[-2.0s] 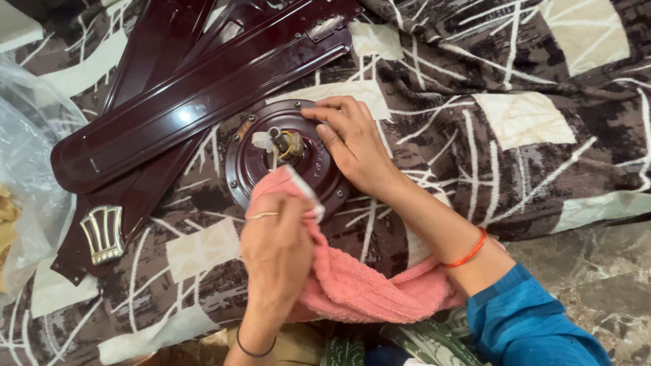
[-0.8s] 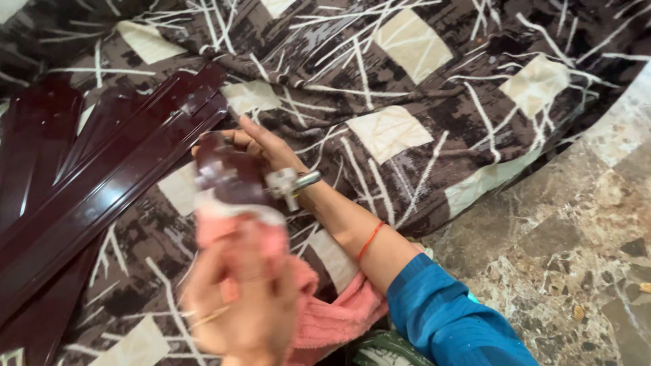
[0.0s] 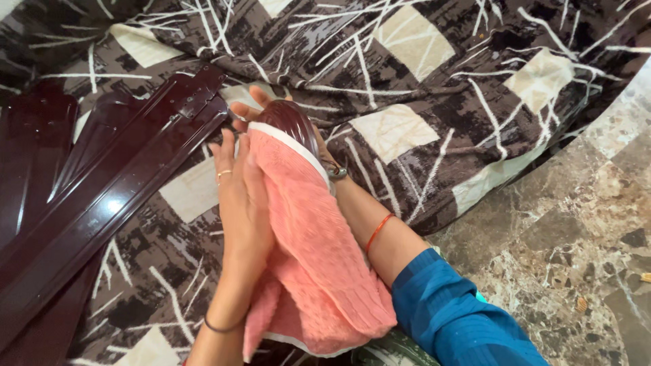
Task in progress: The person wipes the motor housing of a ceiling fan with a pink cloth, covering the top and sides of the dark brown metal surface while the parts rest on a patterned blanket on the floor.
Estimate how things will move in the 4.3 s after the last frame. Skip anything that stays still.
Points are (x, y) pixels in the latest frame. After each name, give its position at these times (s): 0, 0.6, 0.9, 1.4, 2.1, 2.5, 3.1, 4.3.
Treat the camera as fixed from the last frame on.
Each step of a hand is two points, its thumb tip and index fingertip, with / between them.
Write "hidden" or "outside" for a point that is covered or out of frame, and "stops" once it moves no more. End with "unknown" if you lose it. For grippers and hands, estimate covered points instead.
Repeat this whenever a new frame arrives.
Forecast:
pink cloth with white trim: (310, 244) (273, 253) (295, 250) (312, 273) (320, 240) (306, 247) (305, 249) (300, 216)
round dark brown fan motor housing: (285, 158) (244, 179) (270, 172) (294, 149) (303, 149) (294, 149) (289, 153) (301, 147)
dark brown fan blade with bracket: (102, 201) (102, 201) (102, 201) (102, 201) (102, 201) (102, 201) (102, 201) (144, 240)
left hand: (252, 157)/(245, 126) (206, 156)/(208, 140) (252, 167)/(224, 121) (252, 164)/(254, 154) (312, 117)/(306, 86) (258, 122)/(249, 107) (240, 132)/(229, 114) (217, 92)/(166, 95)
right hand: (253, 116)/(212, 119) (246, 143)/(228, 135) (267, 126)/(259, 121) (340, 80)/(304, 112) (318, 93)/(291, 105) (318, 91)/(300, 116) (310, 101)/(291, 124) (307, 80)/(302, 86)

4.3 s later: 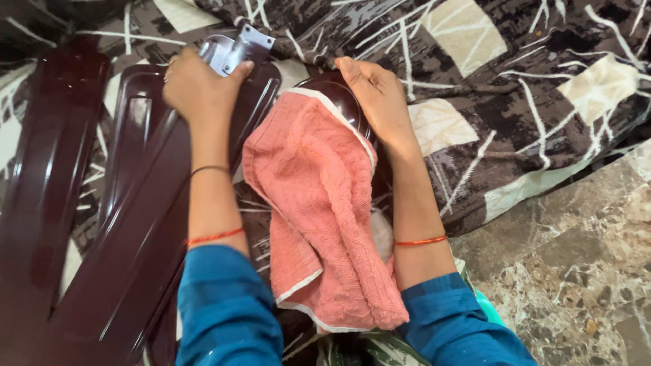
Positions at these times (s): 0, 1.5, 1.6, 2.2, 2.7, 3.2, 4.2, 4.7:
pink cloth with white trim: (320, 203) (323, 211) (336, 217) (347, 234) (344, 227) (343, 222) (339, 210) (312, 218)
round dark brown fan motor housing: (331, 132) (311, 130) (313, 130) (311, 129) (315, 125) (314, 124) (308, 124) (301, 133)
dark brown fan blade with bracket: (163, 208) (117, 151) stops
left hand: (249, 66)/(197, 63) (305, 105)/(251, 77) (318, 123)/(251, 101) (367, 150)/(315, 108) (369, 141)/(329, 93) (361, 142)/(320, 97) (351, 142)/(333, 81) (241, 96)/(241, 89)
right hand: (347, 62)/(338, 69) (371, 63)/(334, 42) (365, 55)/(338, 48) (362, 52)/(340, 60) (362, 54)/(343, 62) (359, 51)/(341, 60) (350, 61)/(319, 55) (371, 54)/(305, 50)

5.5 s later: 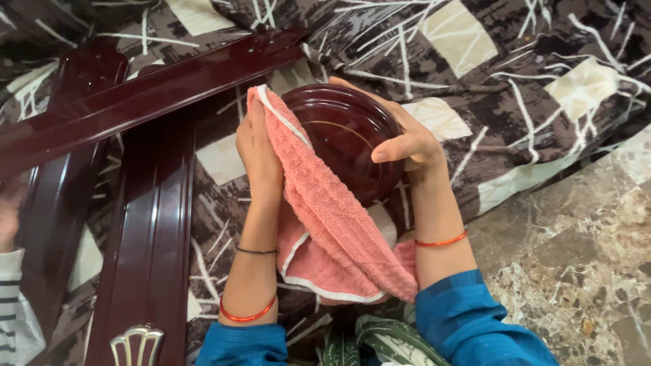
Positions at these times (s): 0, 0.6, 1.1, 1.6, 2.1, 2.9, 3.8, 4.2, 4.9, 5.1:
pink cloth with white trim: (325, 213) (314, 225) (297, 203) (301, 235) (310, 229) (302, 223) (305, 216) (302, 222) (305, 220) (303, 214)
round dark brown fan motor housing: (336, 142) (299, 155) (293, 133) (292, 158) (292, 150) (295, 148) (296, 139) stops
left hand: (252, 98)/(270, 94) (280, 121)/(263, 126) (255, 106)/(249, 86) (288, 170)/(289, 140) (317, 162)/(293, 117) (287, 165)/(264, 115) (285, 149)/(252, 92) (221, 153)/(221, 97) (225, 156)/(225, 104) (264, 132)/(248, 91)
right hand: (382, 157)/(333, 86) (313, 191)/(291, 141) (316, 165)/(293, 90) (315, 195)/(283, 147) (321, 191)/(281, 135) (328, 182)/(287, 131) (331, 168)/(294, 114) stops

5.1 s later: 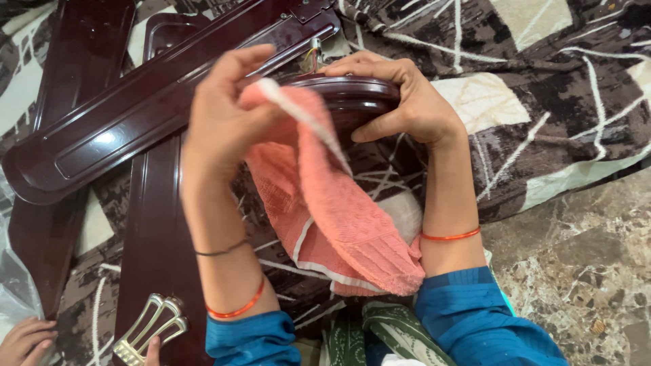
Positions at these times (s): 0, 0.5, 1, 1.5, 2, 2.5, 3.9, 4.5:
pink cloth with white trim: (325, 198) (325, 200) (321, 201) (334, 211) (351, 191) (342, 191) stops
round dark brown fan motor housing: (325, 107) (328, 105) (331, 97) (346, 116) (356, 104) (348, 100) (360, 83) (363, 86)
left hand: (288, 102)/(271, 50) (268, 107)/(262, 74) (259, 103)/(266, 72) (319, 137)/(340, 88) (378, 113)/(350, 57) (359, 89)/(308, 32) (352, 80)/(341, 46) (343, 80)/(336, 40)
right hand: (362, 149)/(328, 79) (366, 144)/(332, 84) (365, 131)/(341, 62) (401, 71)/(369, 79) (401, 52)/(373, 71) (375, 53)/(375, 75) (397, 3)/(381, 43) (392, 4)/(378, 43)

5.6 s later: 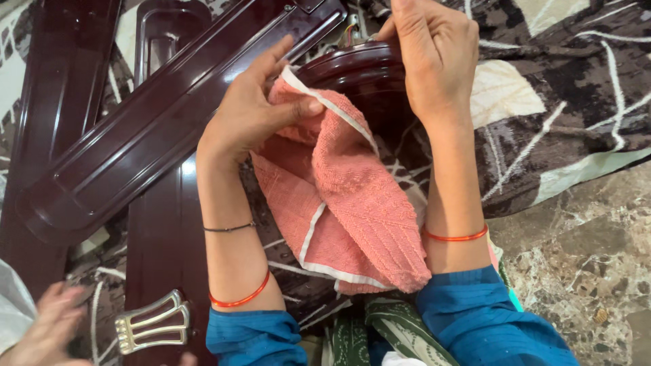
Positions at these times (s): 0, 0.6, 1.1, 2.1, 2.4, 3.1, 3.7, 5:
pink cloth with white trim: (341, 193) (342, 190) (346, 206) (338, 183) (340, 190) (334, 192) (342, 183) (359, 185)
round dark brown fan motor housing: (361, 83) (363, 80) (361, 81) (366, 68) (362, 71) (359, 68) (356, 59) (346, 50)
left hand: (323, 106)/(296, 31) (340, 92)/(326, 40) (311, 125)/(304, 80) (294, 83)/(291, 39) (293, 96)/(291, 40) (270, 90)/(279, 43) (328, 52)/outside (402, 78)/(388, 5)
right hand: outside/(387, 36) outside/(386, 34) outside/(396, 39) outside/(397, 30) (419, 2)/(398, 33) outside/(397, 30) outside/(414, 5) outside/(413, 14)

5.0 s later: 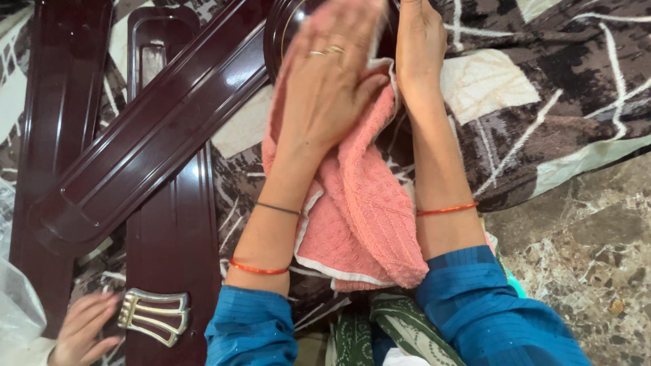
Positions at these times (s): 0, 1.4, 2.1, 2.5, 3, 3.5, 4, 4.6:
pink cloth with white trim: (351, 183) (359, 206) (348, 169) (357, 181) (356, 173) (360, 181) (349, 200) (353, 205)
left hand: (389, 74)/(370, 2) (348, 107)/(307, 76) (374, 57)/outside (394, 68)/(426, 18) (386, 58)/(394, 4) (396, 92)/(412, 66) (311, 110)/(316, 114) (358, 110)/(356, 119)
right hand: outside/(402, 8) outside outside outside/(426, 24) outside/(416, 14) outside/(411, 2) outside outside

